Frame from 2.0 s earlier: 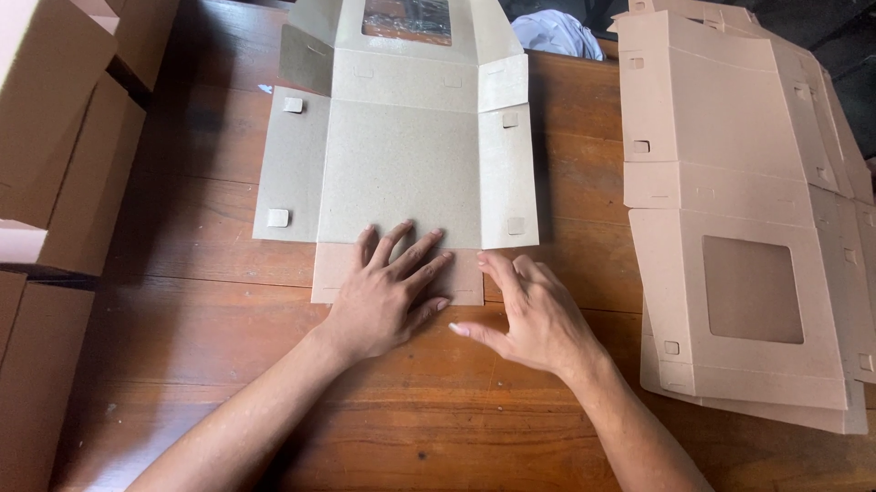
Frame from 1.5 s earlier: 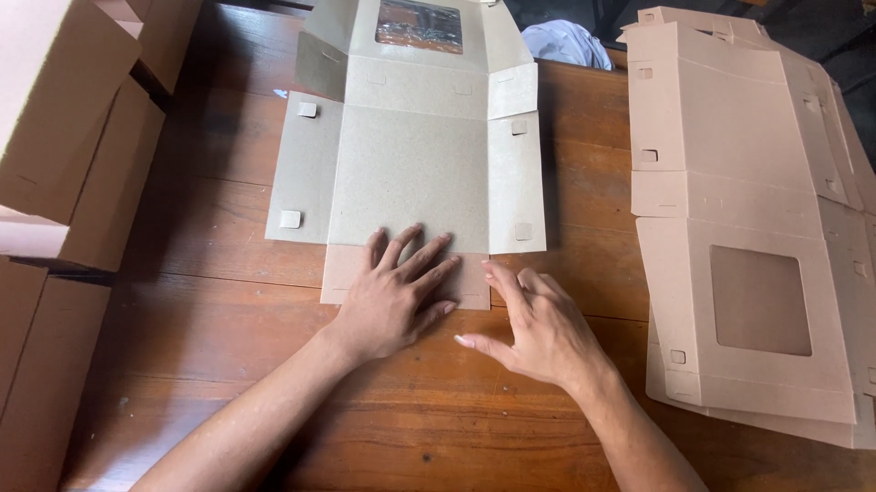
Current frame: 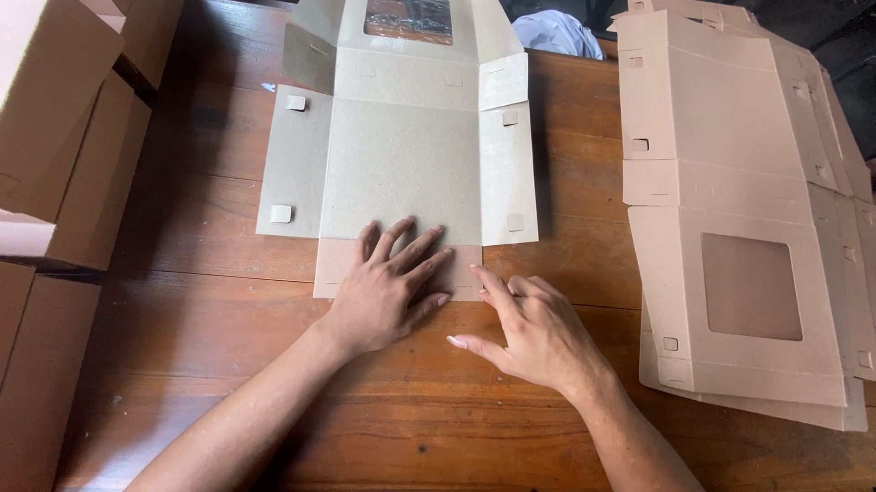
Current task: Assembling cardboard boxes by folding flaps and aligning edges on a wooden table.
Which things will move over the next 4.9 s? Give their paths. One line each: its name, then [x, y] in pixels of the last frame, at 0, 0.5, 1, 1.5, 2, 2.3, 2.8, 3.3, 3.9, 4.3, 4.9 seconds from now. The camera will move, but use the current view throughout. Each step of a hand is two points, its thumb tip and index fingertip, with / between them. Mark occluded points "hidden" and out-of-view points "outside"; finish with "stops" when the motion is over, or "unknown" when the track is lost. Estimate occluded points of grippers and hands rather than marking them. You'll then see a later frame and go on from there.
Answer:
unfolded cardboard box blank with window: [407, 124] [406, 124] [406, 123] [405, 124] [405, 124] [403, 122] [423, 105] [421, 121] [423, 137] stops
left hand: [448, 299]/[448, 254] [448, 300]/[448, 255] [446, 300]/[449, 255] [446, 300]/[450, 250] [444, 290]/[431, 247] [422, 273]/[417, 253] [396, 244]/[396, 245] [457, 297]/[442, 259] [466, 310]/[468, 294] [466, 299]/[465, 300] [470, 305]/[471, 303]
right hand: [458, 341]/[477, 268] [459, 339]/[478, 265] [464, 335]/[483, 263] [461, 355]/[474, 285] [451, 317]/[491, 237] [507, 274]/[530, 222] [553, 254]/[545, 221] [520, 269]/[470, 245] [498, 264]/[494, 310] [503, 259]/[507, 304] [496, 254]/[504, 291]

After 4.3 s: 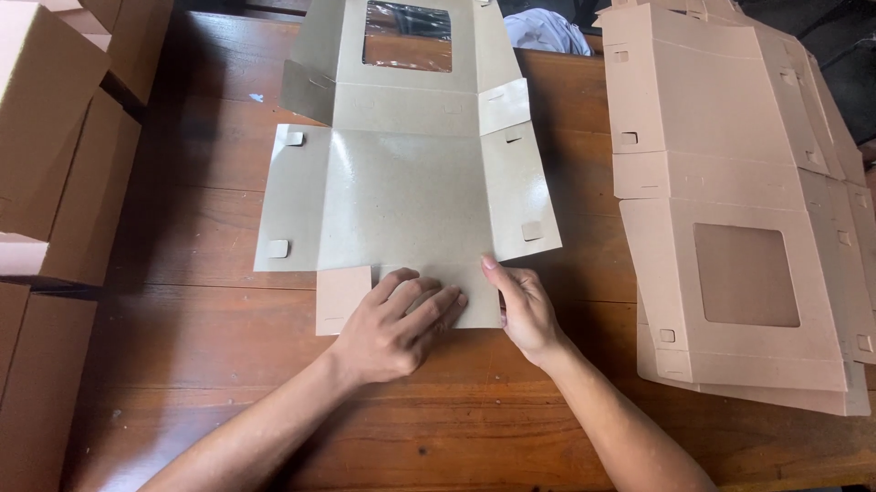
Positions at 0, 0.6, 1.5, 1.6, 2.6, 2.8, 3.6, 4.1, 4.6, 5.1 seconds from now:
unfolded cardboard box blank with window: [407, 146] [409, 147] [409, 137] [412, 138] [531, 206] [536, 223] [487, 192] [495, 190] [498, 212] [495, 216]
left hand: [454, 304]/[454, 305] [459, 309]/[460, 308] [448, 301]/[452, 298] [448, 302]/[454, 296] [377, 344]/[402, 326] [384, 351]/[377, 350] [305, 220]/[275, 166] [333, 230]/[326, 194] [324, 279]/[329, 231] [378, 301]/[375, 275]
right hand: [492, 262]/[498, 306] [485, 256]/[494, 294] [473, 271]/[494, 317] [471, 273]/[493, 320] [616, 215]/[792, 211] [650, 192]/[833, 197] [656, 269]/[610, 239] [560, 319]/[589, 232] [487, 341]/[484, 312] [481, 324]/[478, 296]

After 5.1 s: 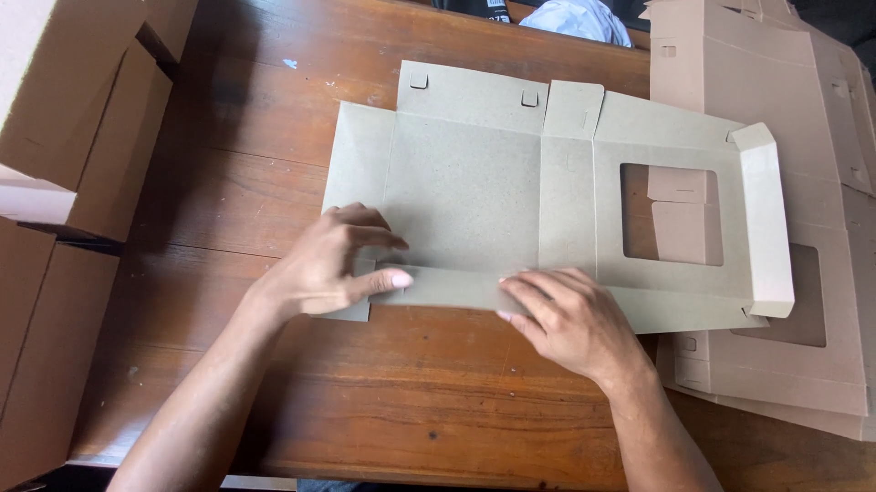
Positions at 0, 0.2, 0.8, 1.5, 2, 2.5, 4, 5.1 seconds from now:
left hand: [410, 279]/[405, 253] [415, 297]/[408, 256] [406, 250]/[399, 190] [438, 272]/[446, 255] [449, 272]/[445, 242] [453, 272]/[446, 240] [452, 272]/[449, 243] [423, 269]/[385, 176]
right hand: [505, 312]/[504, 284] [512, 288]/[531, 260] [528, 282]/[547, 247] [473, 299]/[466, 273] [476, 277]/[483, 221] [468, 275]/[483, 224] [517, 290]/[532, 210] [506, 279]/[513, 231]

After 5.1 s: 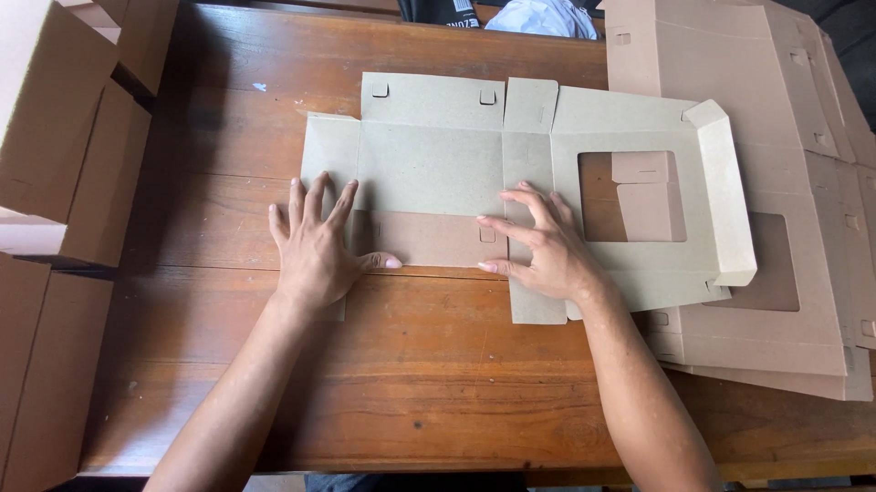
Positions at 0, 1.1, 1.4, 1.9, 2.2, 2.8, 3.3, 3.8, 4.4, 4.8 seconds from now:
unfolded cardboard box blank with window: [498, 197] [498, 198] [499, 197] [496, 197] [498, 198] [496, 198] [496, 198] [466, 190] [442, 186] [442, 188]
left hand: [398, 267]/[355, 182] [367, 268]/[354, 196] [367, 264]/[352, 195] [344, 214]/[353, 247] [383, 277]/[371, 260] [397, 312]/[379, 223] [403, 330]/[385, 219] [390, 299]/[411, 250] [412, 280]/[393, 240] [419, 289]/[413, 262]
right hand: [478, 270]/[483, 224] [479, 269]/[482, 222] [481, 268]/[485, 216] [490, 278]/[503, 259] [481, 294]/[498, 290] [459, 328]/[467, 219] [462, 337]/[465, 228] [490, 330]/[492, 237] [473, 294]/[469, 275] [480, 244]/[494, 218]

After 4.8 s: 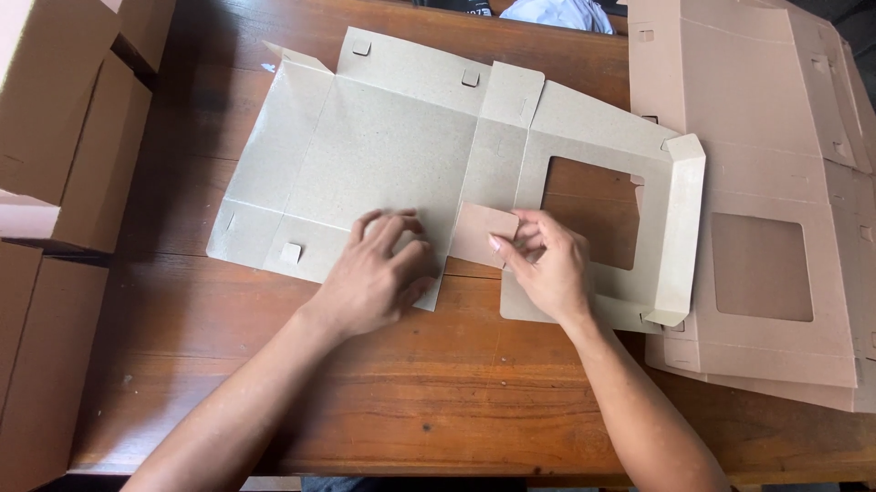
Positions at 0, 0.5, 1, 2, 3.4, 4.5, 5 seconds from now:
left hand: [431, 287]/[426, 259] [446, 288]/[451, 264] [470, 248]/[469, 215] [462, 235]/[469, 214] stops
right hand: [495, 244]/[511, 217] [484, 258]/[484, 240] [484, 263]/[486, 243] [452, 292]/[458, 266] [462, 298]/[464, 273] [497, 282]/[493, 277] [504, 286]/[500, 278]

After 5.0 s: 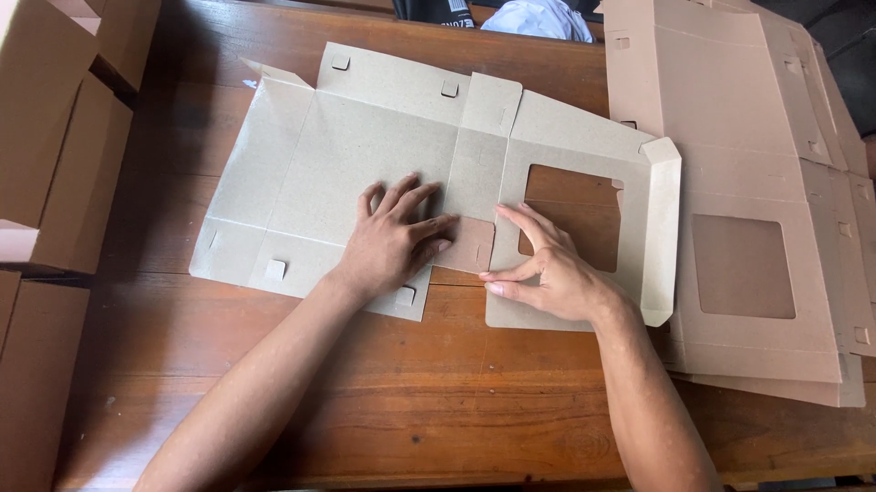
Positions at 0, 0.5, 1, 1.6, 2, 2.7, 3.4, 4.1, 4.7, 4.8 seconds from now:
unfolded cardboard box blank with window: [439, 191] [439, 192] [394, 176] [376, 170] stops
left hand: [449, 245]/[452, 222] [449, 245]/[452, 221] [410, 232]/[407, 202] [398, 213]/[381, 197] [404, 215]/[399, 203] [436, 254]/[433, 218] [442, 255]/[435, 215] [430, 235]/[436, 214] stops
right hand: [490, 293]/[485, 285] [492, 301]/[489, 284] [503, 352]/[499, 260] [516, 273]/[515, 265] [519, 252]/[538, 250] [556, 281]/[569, 252] [444, 319]/[452, 262] [451, 325]/[447, 267] [427, 321]/[445, 264] [423, 318]/[445, 263]

